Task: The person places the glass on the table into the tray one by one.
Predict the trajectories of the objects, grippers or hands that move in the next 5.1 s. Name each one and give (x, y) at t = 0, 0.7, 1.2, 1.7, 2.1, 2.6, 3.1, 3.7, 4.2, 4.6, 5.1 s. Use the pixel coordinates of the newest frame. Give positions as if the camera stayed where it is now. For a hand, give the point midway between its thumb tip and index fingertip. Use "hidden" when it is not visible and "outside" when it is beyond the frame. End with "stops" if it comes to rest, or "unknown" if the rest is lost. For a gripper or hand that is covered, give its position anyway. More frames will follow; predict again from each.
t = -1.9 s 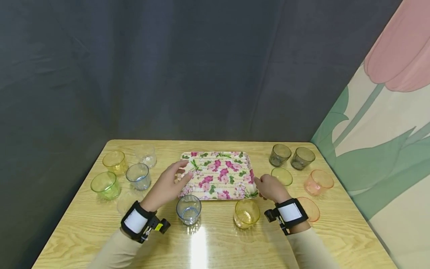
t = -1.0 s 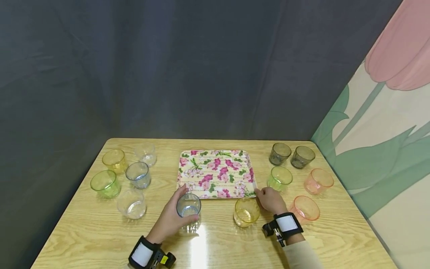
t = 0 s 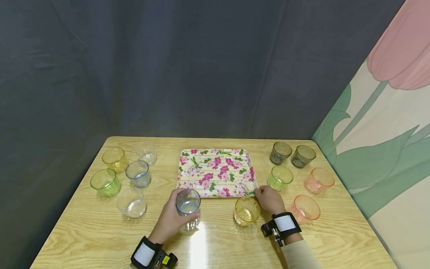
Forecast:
blue glass: (188, 205) (188, 169) (191, 161) (190, 158) (190, 155) (189, 152) stops
left hand: (198, 200) (196, 165) (198, 157) (197, 154) (196, 151) (195, 149) (195, 148) (192, 139) (207, 150) (237, 195) (248, 206)

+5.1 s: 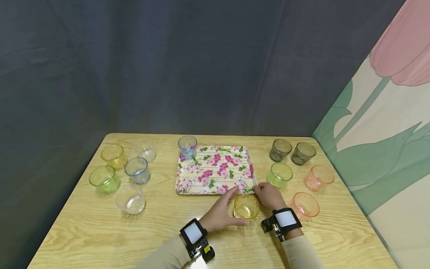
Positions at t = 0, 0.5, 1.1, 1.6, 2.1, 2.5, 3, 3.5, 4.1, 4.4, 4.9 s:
yellow glass: (246, 209) (245, 209) (241, 204) (216, 178) (194, 170) (185, 164) stops
left hand: (247, 203) (254, 206) (250, 202) (225, 176) (203, 168) (192, 161) (192, 160) (193, 160) (192, 159) (189, 156) (180, 151)

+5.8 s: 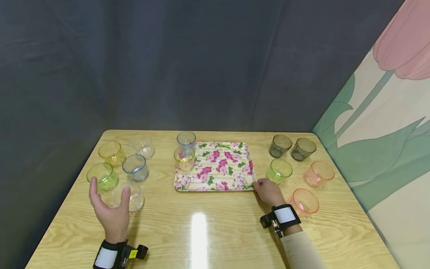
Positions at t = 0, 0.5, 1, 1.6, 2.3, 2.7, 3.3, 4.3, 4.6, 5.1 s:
clear glass: (132, 197) (132, 197) (129, 198) (142, 190) (176, 176) (179, 175) (183, 175) stops
left hand: (117, 183) (132, 192) (135, 194) (151, 187) (184, 174) (187, 173) (191, 173) (170, 169) (176, 176) (179, 177)

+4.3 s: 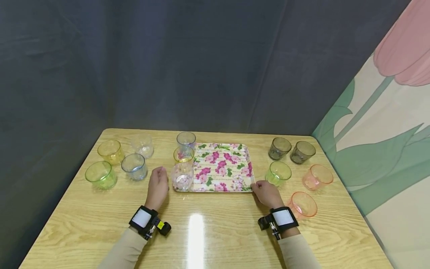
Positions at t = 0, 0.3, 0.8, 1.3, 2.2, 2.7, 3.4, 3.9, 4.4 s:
left hand: (169, 169) (175, 176) (178, 177) stops
right hand: (259, 189) (259, 190) (259, 190) (260, 192) (309, 187) (310, 195) (308, 201) (302, 204) (299, 198)

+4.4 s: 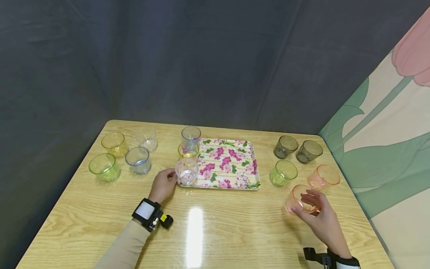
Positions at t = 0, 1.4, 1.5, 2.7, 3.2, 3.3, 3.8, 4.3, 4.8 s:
pink glass: (302, 200) (264, 172) (259, 169) (216, 139) (210, 136) stops
right hand: (305, 198) (266, 171) (261, 168) (220, 140) (213, 135) stops

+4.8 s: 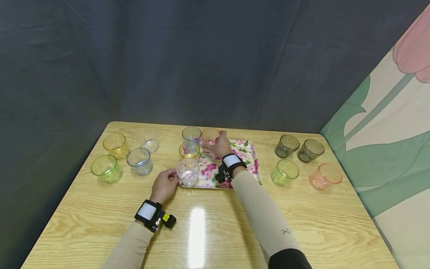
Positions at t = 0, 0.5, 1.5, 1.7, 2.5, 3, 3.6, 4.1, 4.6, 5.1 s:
green glass: (286, 172) (286, 172) (286, 172) (286, 172) (286, 172) (284, 171) (284, 171) (275, 165) (257, 160) (237, 159)
right hand: (216, 138) (222, 131) (274, 154) (299, 169) (297, 175) (294, 171) (293, 170) (282, 164) (264, 160) (244, 158)

